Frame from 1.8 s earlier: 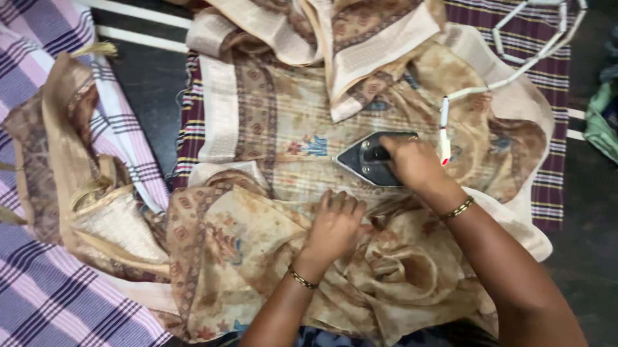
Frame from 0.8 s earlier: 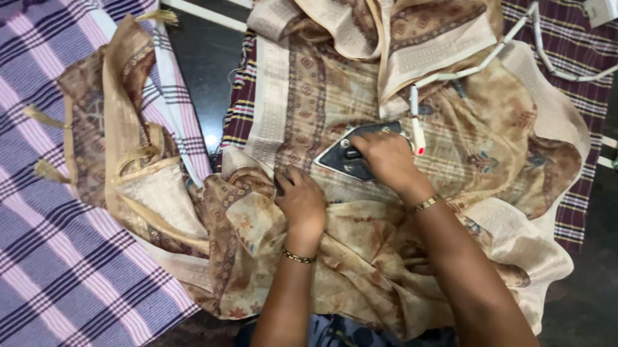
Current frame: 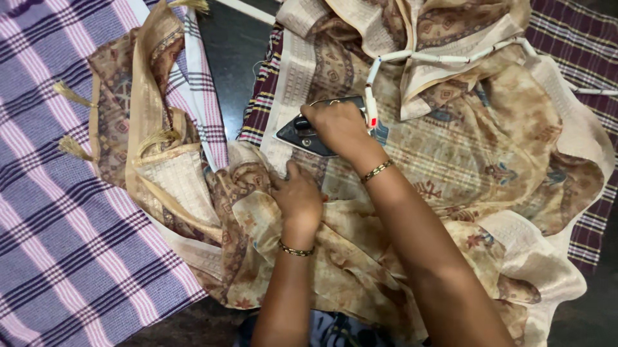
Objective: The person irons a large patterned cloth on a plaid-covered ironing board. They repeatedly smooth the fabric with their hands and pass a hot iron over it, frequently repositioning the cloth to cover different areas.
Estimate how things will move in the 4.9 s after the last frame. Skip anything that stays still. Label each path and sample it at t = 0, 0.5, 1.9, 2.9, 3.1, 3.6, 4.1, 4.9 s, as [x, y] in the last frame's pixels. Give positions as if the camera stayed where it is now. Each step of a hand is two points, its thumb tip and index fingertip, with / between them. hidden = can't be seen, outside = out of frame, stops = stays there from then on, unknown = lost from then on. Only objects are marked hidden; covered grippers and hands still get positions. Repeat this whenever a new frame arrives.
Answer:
black electric iron: [323, 129] [305, 108] [312, 108] [342, 145] [372, 143] [425, 153] [456, 165] [535, 195]
beige patterned saree: [352, 188] [369, 182] [371, 177] [356, 192] [353, 187] [365, 176] [370, 180] [423, 176]
left hand: [322, 196]/[301, 176] [330, 199]/[307, 184] [318, 199]/[296, 186] [315, 183]/[295, 177] [337, 181]/[317, 166] [391, 207]/[382, 176] [397, 210]/[393, 181] [483, 219]/[478, 203]
right hand: [317, 118]/[315, 118] [305, 81]/[302, 75] [306, 84]/[305, 81] [343, 123]/[342, 117] [381, 119]/[381, 115] [434, 135]/[435, 130] [462, 151]/[460, 144] [520, 177]/[521, 167]

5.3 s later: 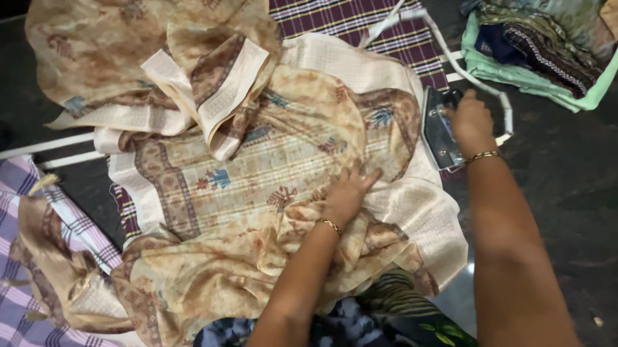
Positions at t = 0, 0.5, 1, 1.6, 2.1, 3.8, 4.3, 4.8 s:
beige patterned saree: [261, 183] [266, 186] [260, 194] [246, 205] [254, 202] [201, 168] [241, 171] [251, 177]
left hand: [359, 190]/[378, 169] [326, 191]/[325, 188] [300, 226]/[303, 223] [358, 269]/[371, 251] [235, 186]/[230, 174] [53, 40]/[22, 33] [204, 179]/[201, 156] [179, 228]/[170, 226]
right hand: [442, 112]/[467, 102] [444, 110]/[465, 99] [441, 103]/[461, 82] [306, 168]/[296, 138] [347, 176]/[355, 180] outside [306, 98]/[296, 92] [384, 82]/[398, 61]

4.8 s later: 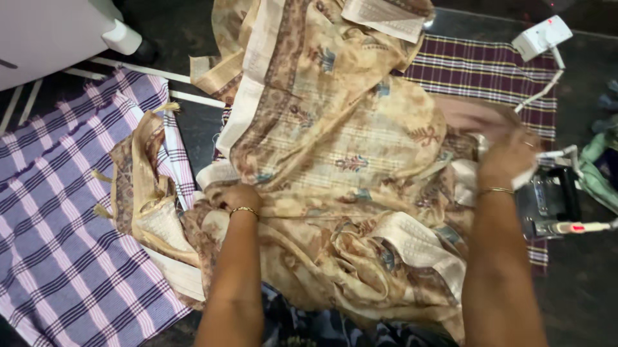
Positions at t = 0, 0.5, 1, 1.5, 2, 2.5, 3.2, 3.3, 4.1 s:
beige patterned saree: [338, 173] [347, 176] [339, 191] [348, 180] [340, 170] [345, 172] [350, 168] stops
left hand: [253, 191]/[244, 186] [329, 209]/[334, 190] [295, 232]/[287, 229] [314, 174]/[313, 169] [298, 140]/[301, 133] [219, 136]/[202, 125] [321, 164]/[324, 156] [312, 165]/[315, 157] [334, 188]/[335, 181]
right hand: [497, 141]/[519, 128] [425, 207]/[426, 179] [464, 236]/[465, 236] [422, 161]/[414, 152] [418, 121]/[431, 97] [488, 124]/[496, 116] [427, 149]/[451, 119] [435, 151]/[466, 121] [423, 208]/[425, 183]

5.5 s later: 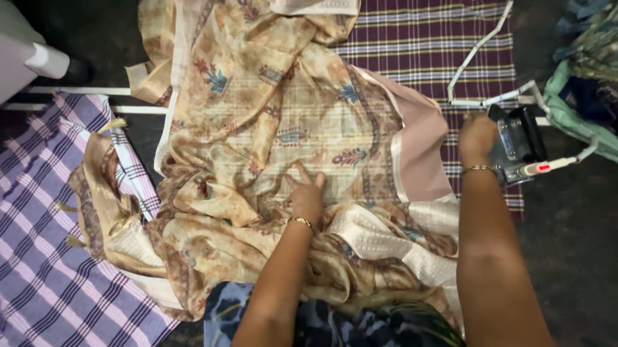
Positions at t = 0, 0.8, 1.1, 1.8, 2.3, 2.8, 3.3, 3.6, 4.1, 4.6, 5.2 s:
beige patterned saree: [295, 169] [293, 164] [291, 162] [290, 164] [291, 161] [305, 163] [316, 155] [318, 151] [314, 161] [315, 167] [304, 171]
left hand: [313, 194]/[319, 170] [322, 186]/[341, 157] [321, 188]/[341, 155] [314, 180]/[334, 149] [318, 190]/[323, 153] [333, 174]/[348, 140] [344, 192]/[351, 135] [348, 192]/[352, 136] [338, 173]/[355, 142] [321, 127]/[322, 108] [263, 100]/[253, 95]
right hand: [461, 112]/[465, 118] [455, 84]/[447, 82] [439, 92]/[444, 58] [420, 160]/[420, 141] [447, 160]/[449, 150] [377, 137]/[380, 113] [390, 113]/[412, 90] [391, 114]/[411, 94] [395, 117]/[417, 98] [407, 103]/[420, 81] [430, 72]/[430, 67]

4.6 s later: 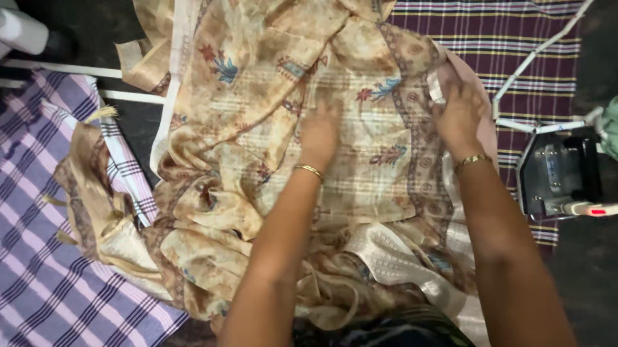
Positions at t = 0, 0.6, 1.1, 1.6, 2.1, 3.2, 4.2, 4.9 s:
black electric iron: [560, 175] [560, 175] [560, 175] [560, 175] [560, 175] [534, 189] [463, 139] [450, 179]
beige patterned saree: [319, 169] [306, 173] [315, 162] [314, 164] [304, 172] [311, 177] [310, 181] [305, 185]
left hand: [330, 124]/[333, 101] [261, 82]/[249, 75] [307, 96]/[297, 75] [372, 196]/[372, 163] [343, 199]/[346, 186] [399, 255]/[402, 251] [393, 268]/[398, 258] [308, 193]/[283, 141]
right hand: [433, 103]/[452, 78] [467, 67]/[467, 61] [478, 72]/[492, 63] [467, 92]/[472, 86] [434, 158]/[450, 133] [545, 181]/[557, 154] [468, 122]/[474, 110] [437, 178]/[444, 158]

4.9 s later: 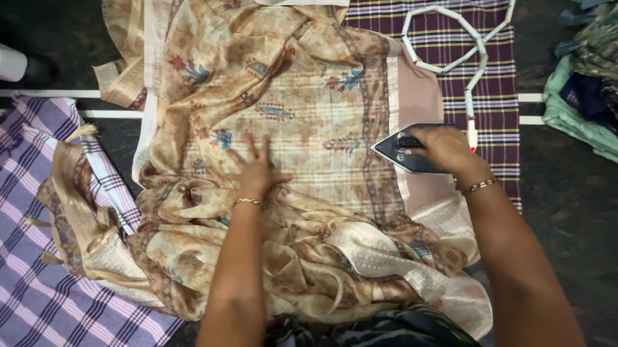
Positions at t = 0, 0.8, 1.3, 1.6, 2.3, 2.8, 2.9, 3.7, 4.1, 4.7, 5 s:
black electric iron: [417, 149] [355, 97] [379, 88] [428, 90] [420, 126] [360, 102] [355, 91] [366, 142] [319, 143] [282, 108] [316, 102]
beige patterned saree: [290, 173] [290, 167] [287, 172] [292, 171] [290, 168] [295, 164] [296, 165] [285, 166] [270, 176] [266, 178] [269, 173]
left hand: [294, 180]/[266, 134] [277, 186]/[243, 138] [275, 188]/[241, 138] [280, 184]/[238, 136] [343, 190]/[344, 152] [342, 199]/[332, 154] [343, 199]/[332, 154] [297, 212]/[304, 180] [264, 219]/[280, 200] [259, 215]/[272, 193] [272, 202]/[274, 181]
right hand: [407, 152]/[412, 135] [363, 78]/[358, 73] [387, 74]/[391, 64] [433, 79]/[444, 66] [425, 129]/[415, 118] [366, 86]/[360, 85] [365, 70]/[360, 68] [369, 151]/[360, 138] [326, 147]/[316, 135] [283, 94]/[284, 81] [315, 88]/[325, 72]

